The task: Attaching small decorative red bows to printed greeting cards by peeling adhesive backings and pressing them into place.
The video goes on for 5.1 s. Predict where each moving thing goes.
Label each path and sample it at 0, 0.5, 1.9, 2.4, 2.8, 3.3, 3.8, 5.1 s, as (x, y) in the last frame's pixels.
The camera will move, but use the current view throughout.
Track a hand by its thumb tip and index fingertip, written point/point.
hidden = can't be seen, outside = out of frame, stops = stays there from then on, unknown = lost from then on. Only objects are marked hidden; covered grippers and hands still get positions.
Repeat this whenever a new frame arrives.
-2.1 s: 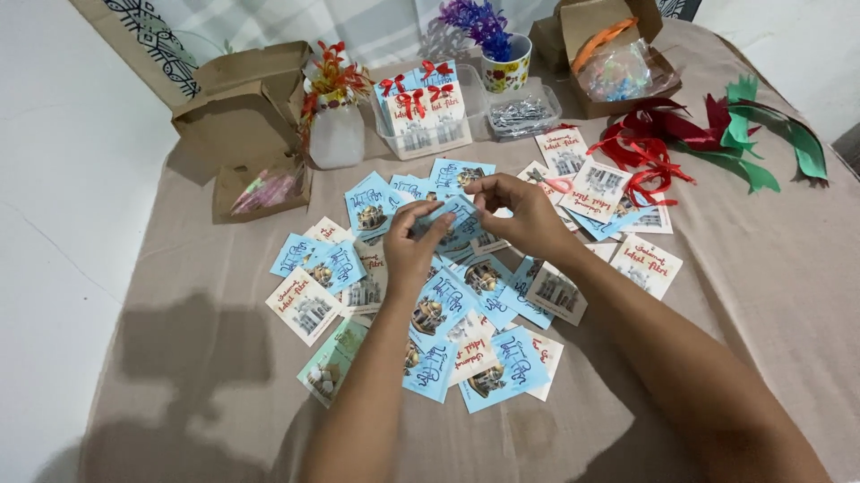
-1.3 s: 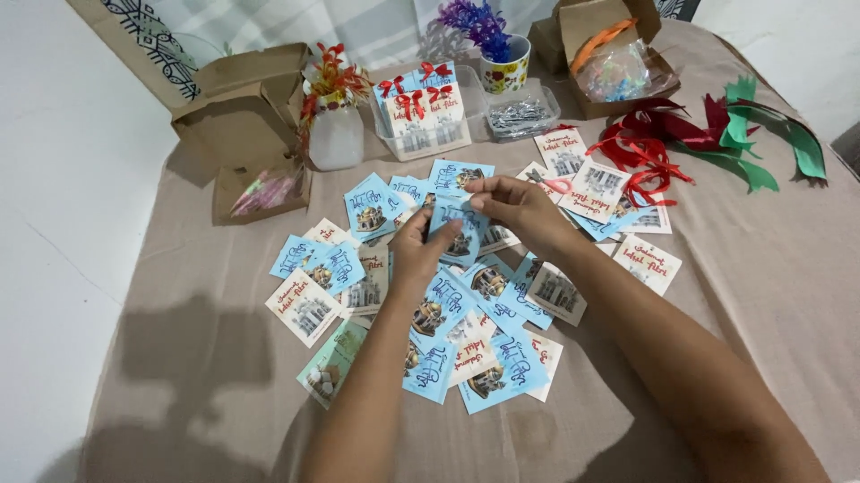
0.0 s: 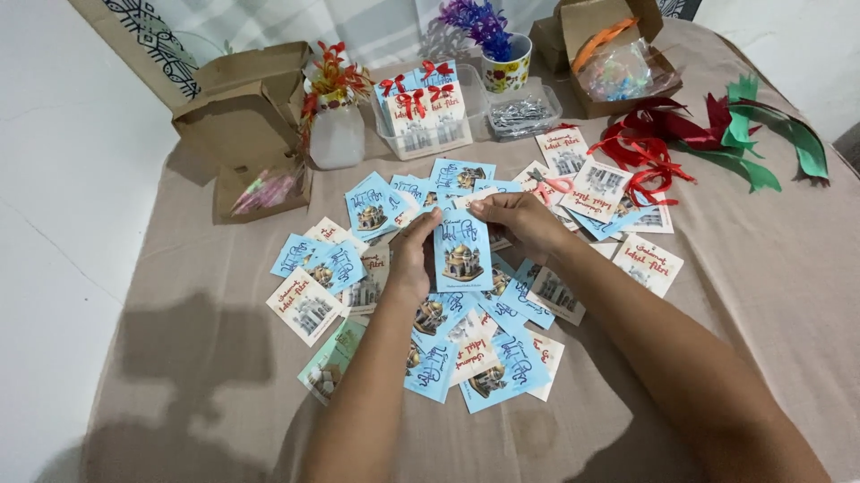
left hand: (446, 209)/(448, 214) (444, 210)/(454, 222) (459, 232)/(454, 224) (436, 220)/(439, 201) (432, 229)/(415, 180) (444, 237)/(422, 189) (444, 238)/(432, 195) (456, 218)/(459, 217)
right hand: (472, 205)/(471, 221) (481, 199)/(480, 222) (629, 158)/(631, 154) (650, 138)/(635, 136) (646, 160)/(655, 143) (659, 152)/(661, 141) (674, 133)/(675, 117) (508, 190)/(503, 172)

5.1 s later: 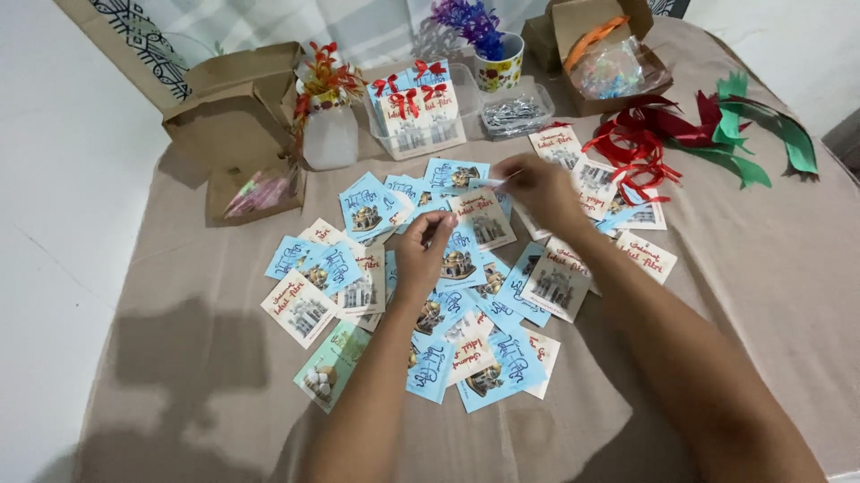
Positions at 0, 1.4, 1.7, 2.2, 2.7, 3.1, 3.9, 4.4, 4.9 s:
short red ribbon piece: hidden (610, 142) (554, 149) (468, 206) (468, 215) (466, 206) (446, 195) (452, 195) (452, 204)
left hand: (451, 219)/(454, 218) (461, 228)/(465, 227) (459, 227)/(463, 225) (455, 220)/(463, 225) (460, 224)/(459, 221) (445, 218)/(449, 216) (435, 215)/(434, 206) (442, 214)/(441, 210) (454, 217)/(458, 213)
right hand: (503, 191)/(498, 173) (620, 131)/(618, 126) (571, 132)/(566, 135) (482, 197)/(476, 197) (476, 218)/(472, 212) (488, 200)/(488, 191) (469, 217)/(461, 202) (473, 211)/(466, 198) (467, 211)/(459, 208)

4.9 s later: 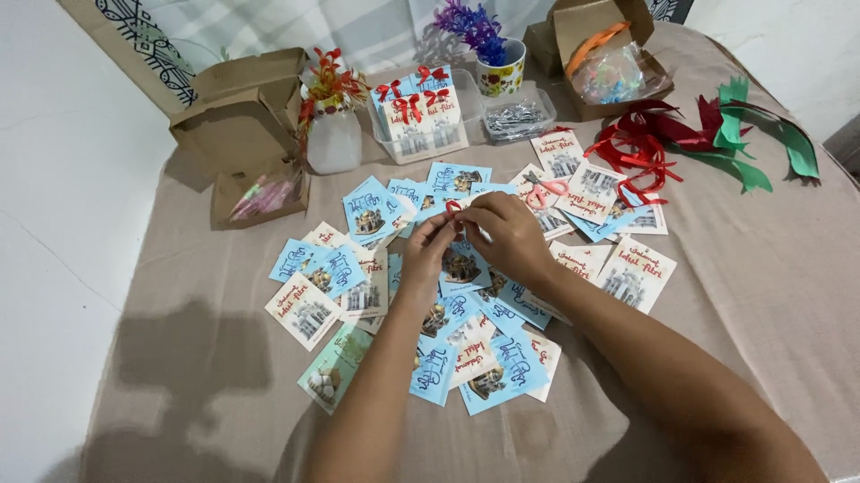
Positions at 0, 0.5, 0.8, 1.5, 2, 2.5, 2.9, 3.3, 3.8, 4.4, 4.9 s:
right hand: (468, 214)/(460, 211) (472, 211)/(465, 205) (464, 218)/(457, 209) (481, 224)/(451, 210) (467, 229)/(462, 223) stops

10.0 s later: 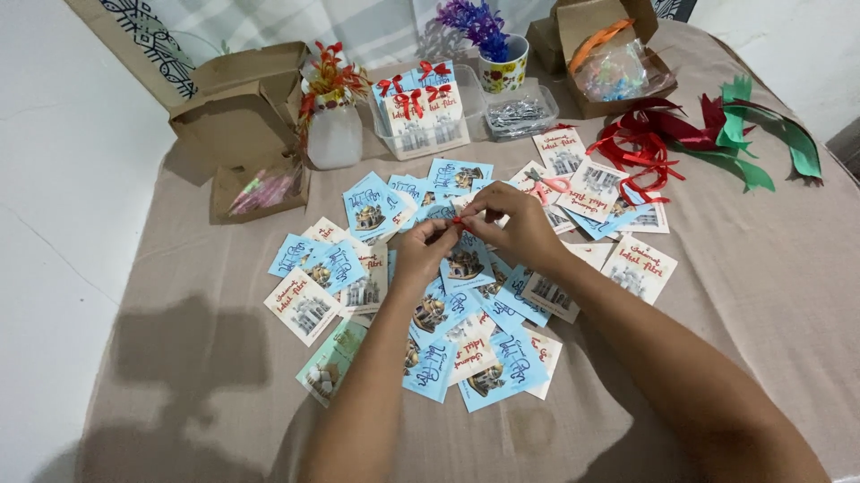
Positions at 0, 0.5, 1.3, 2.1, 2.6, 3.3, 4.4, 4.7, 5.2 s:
left hand: (456, 230)/(457, 230) (454, 231)/(455, 227) (445, 214)/(451, 223) (450, 218)/(453, 219) (453, 221)/(455, 219) (456, 222)/(459, 219) (455, 223)/(454, 220) (461, 226)/(461, 224) (464, 226)/(465, 229)

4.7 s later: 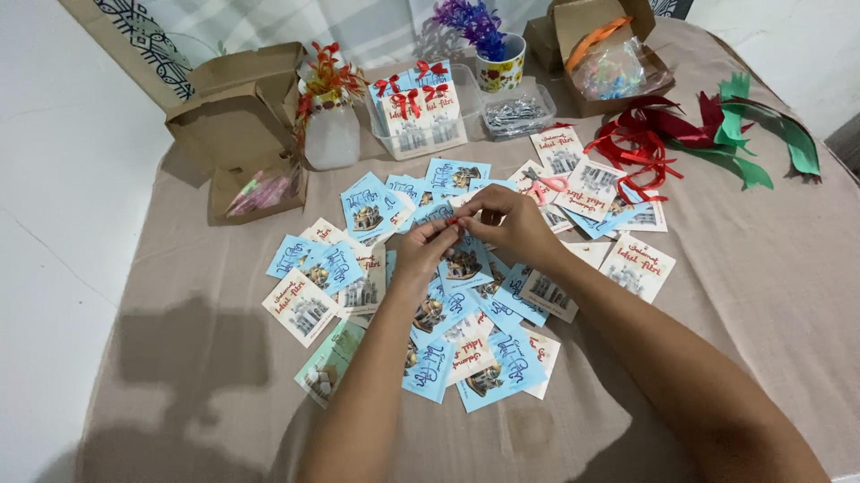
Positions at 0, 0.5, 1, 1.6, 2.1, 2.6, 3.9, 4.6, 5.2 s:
left hand: (461, 227)/(461, 224) (463, 227)/(465, 229) (453, 222)/(454, 221) (456, 220)/(456, 219) (460, 221)/(459, 222) (452, 223)/(455, 221) (444, 219)/(448, 221) stops
right hand: (463, 224)/(459, 214) (468, 225)/(463, 220) (472, 211)/(465, 208) (468, 223)/(465, 220) (467, 224)/(467, 224) (467, 223)/(465, 223) (526, 100)/(523, 103) (526, 93)/(530, 101) (510, 111)/(518, 108)

